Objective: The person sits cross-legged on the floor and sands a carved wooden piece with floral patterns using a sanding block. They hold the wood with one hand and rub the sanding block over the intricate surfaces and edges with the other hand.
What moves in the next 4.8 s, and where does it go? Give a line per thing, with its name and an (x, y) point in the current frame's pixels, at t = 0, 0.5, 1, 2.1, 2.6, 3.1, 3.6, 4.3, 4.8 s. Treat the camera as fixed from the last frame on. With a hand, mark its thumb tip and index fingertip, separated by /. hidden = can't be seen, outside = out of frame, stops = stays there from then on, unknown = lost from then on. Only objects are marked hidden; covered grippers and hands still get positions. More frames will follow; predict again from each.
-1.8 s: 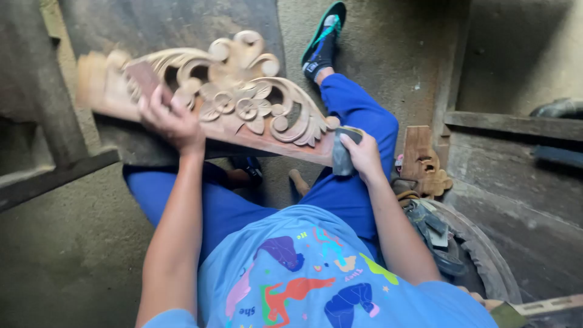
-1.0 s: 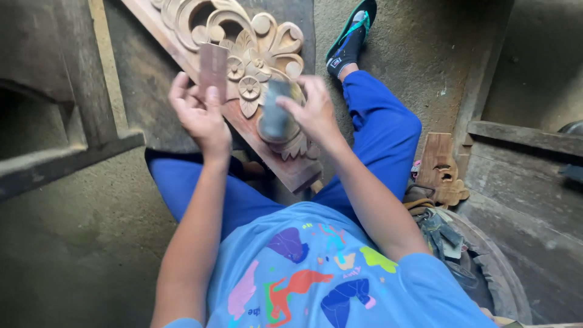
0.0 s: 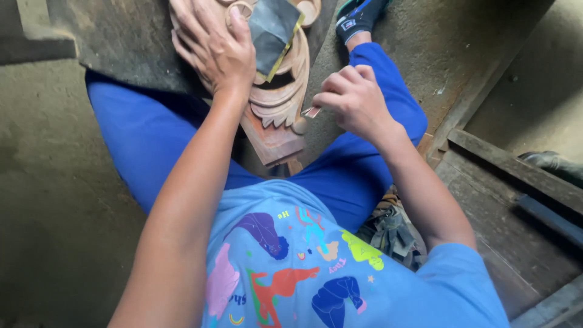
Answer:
carved floral wooden panel: (251, 11) (243, 11) (246, 13) (243, 7) (226, 2) (226, 2) (238, 4) outside outside
red folded sandpaper: (312, 111) (311, 117) (308, 119) (329, 98) (256, 81) (129, 20) (120, 29) stops
gray folded sandpaper: (273, 35) (273, 35) (273, 35) (273, 35) (273, 35) (359, 71) (339, 112) (345, 61) (332, 78)
left hand: (234, 11)/(196, 2) (235, 12)/(198, 3) (236, 14)/(200, 4) (233, 9)/outside (245, 86)/(242, 93) (131, 19)/outside (213, 19)/outside outside outside
right hand: (328, 95)/(316, 103) (308, 102)/(308, 105) (309, 103)/(304, 109) (336, 107)/(330, 103) (257, 98)/(261, 82) (371, 60)/(388, 49) (338, 97)/(335, 82) (321, 68)/(338, 62) (327, 85)/(328, 78)

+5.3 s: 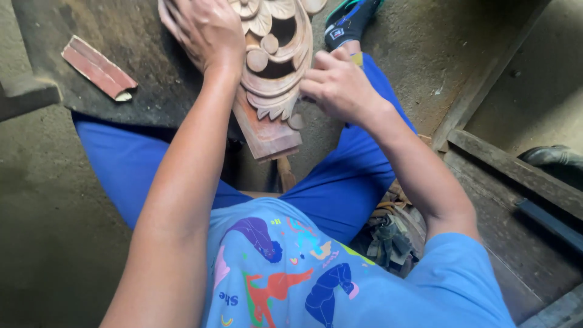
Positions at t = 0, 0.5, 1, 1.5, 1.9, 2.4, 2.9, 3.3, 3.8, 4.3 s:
carved floral wooden panel: (252, 11) (252, 11) (253, 11) (251, 2) (251, 2) outside outside outside (251, 1) outside
gray folded sandpaper: (353, 62) (349, 72) (349, 74) (322, 93) (311, 119) (305, 122) (317, 87) (307, 101) (308, 88) (314, 143)
right hand: (301, 87)/(312, 92) (299, 99)/(301, 104) (300, 98)/(298, 99) (300, 95)/(304, 96) (297, 104)/(302, 106) (297, 108)/(301, 111) (307, 59)/(319, 61) (301, 67)/(315, 73) (291, 68)/(306, 72) (298, 137)/(311, 136)

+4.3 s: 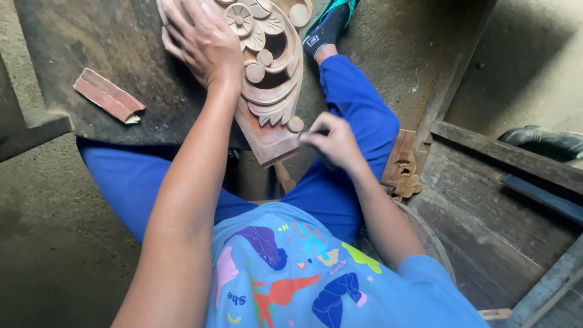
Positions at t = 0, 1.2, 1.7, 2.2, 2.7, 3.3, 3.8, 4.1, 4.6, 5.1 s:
carved floral wooden panel: (240, 13) (248, 28) (228, 18) (231, 16) (232, 4) (212, 21) (211, 35) stops
gray folded sandpaper: (317, 140) (316, 122) (305, 161) (318, 144) (219, 125) (204, 125) (185, 137) (187, 136) (179, 132) (182, 135)
left hand: (208, 13)/outside (213, 23)/(191, 13) (237, 98)/(222, 71) (204, 102)/(197, 83) (226, 127)/(223, 124) (210, 117)/(184, 117) (187, 135)/(169, 135) (192, 124)/(173, 138) (181, 136)/(166, 141) (193, 125)/(162, 132)
right hand: (301, 138)/(312, 135) (299, 104)/(314, 107) (301, 143)/(304, 137) (310, 136)/(314, 136) (266, 145)/(293, 112) (245, 42)/(257, 24) (238, 18)/(259, 13) (234, 6)/(255, 14) stops

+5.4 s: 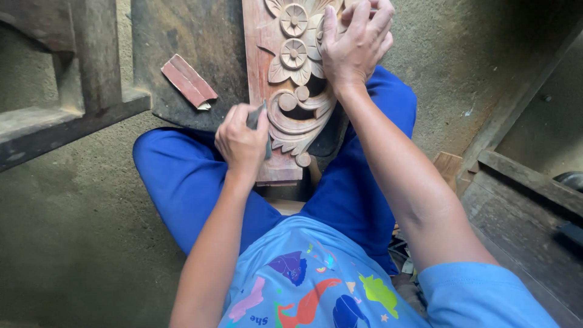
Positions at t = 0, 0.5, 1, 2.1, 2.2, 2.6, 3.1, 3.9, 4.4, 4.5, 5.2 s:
gray folded sandpaper: (261, 127) (259, 130) (258, 132) (252, 106) (258, 158) (261, 173) (256, 154) (261, 176) (263, 176) (257, 142) (257, 116)
left hand: (261, 112)/(257, 117) (261, 115)/(258, 116) (261, 112)/(258, 115) (261, 97)/(254, 99) (264, 153)/(263, 147) (262, 155)/(256, 160) (258, 138)/(249, 141) (265, 151)/(251, 162) (263, 151)/(251, 164) (262, 114)/(251, 125) (263, 89)/(248, 99)
right hand: (330, 11)/(348, 19) (330, 9)/(348, 18) (329, 12)/(350, 12) (325, 16)/(343, 24) (327, 15)/(342, 25) (327, 14)/(342, 24) (325, 24)/(348, 21) (331, 21)/(350, 23) stops

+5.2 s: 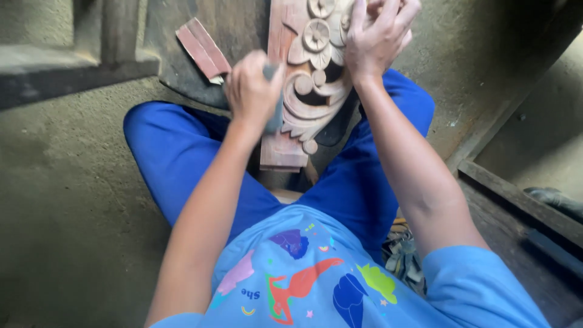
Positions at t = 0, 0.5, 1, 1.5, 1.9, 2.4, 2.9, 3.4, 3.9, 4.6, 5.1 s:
carved floral wooden panel: (319, 20) (322, 20) (324, 19) (324, 19) (348, 25) (448, 93) (422, 146) (327, 78) (334, 90) (329, 86) (329, 86)
gray folded sandpaper: (273, 93) (267, 181) (327, 160) (329, 188) (333, 176) (466, 269) outside (452, 99) (407, 138) (357, 135) (345, 155)
left hand: (283, 65)/(266, 75) (276, 160)/(267, 168) (315, 161)/(313, 148) (283, 26)/outside (327, 50)/(302, 26) (519, 73)/(508, 11) (419, 112)/(371, 127) (279, 65)/(265, 87) (290, 100)/(269, 115) outside (340, 130)/(341, 112)
right hand: (360, 0)/(373, 10) (364, 5)/(374, 12) (314, 167)/(327, 136) (329, 177)/(325, 177) (337, 169)/(336, 163) (466, 254)/(466, 253) outside (460, 78)/(470, 76) (407, 120)/(414, 115) (341, 134)/(353, 137) (333, 135)/(344, 143)

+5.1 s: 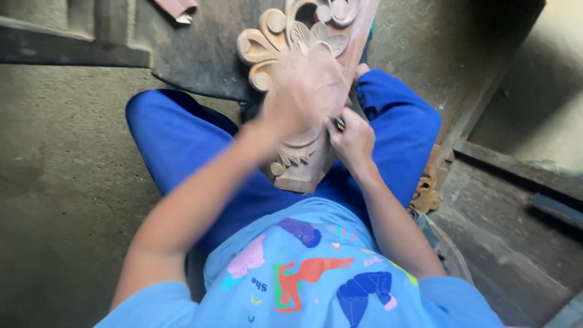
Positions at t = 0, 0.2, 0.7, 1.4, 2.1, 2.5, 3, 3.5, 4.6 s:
carved floral wooden panel: (314, 56) (317, 63) (314, 63) (319, 62) (315, 63) (317, 61) (316, 64) (316, 56) (329, 49)
red folded sandpaper: (177, 8) (177, 8) (177, 8) (177, 8) (177, 8) (177, 8) (177, 8) (177, 8) (189, 22)
gray folded sandpaper: (338, 124) (337, 124) (333, 125) (340, 140) (320, 119) (329, 116) (391, 84) (342, 89) outside
left hand: (329, 97)/(328, 78) (294, 16)/outside (291, 12)/(273, 3) (293, 11)/(276, 2) (291, 14)/(274, 2) (292, 16)/(275, 0) (290, 14)/(273, 1) (290, 13)/outside (202, 54)/(176, 22)
right hand: (324, 105)/(335, 111) (327, 115)/(335, 119) (326, 118)/(334, 123) (335, 137)/(338, 138) (326, 125)/(322, 110) (343, 116)/(334, 104) (392, 92)/(380, 78) (334, 89)/(335, 86) (273, 43)/(282, 25)

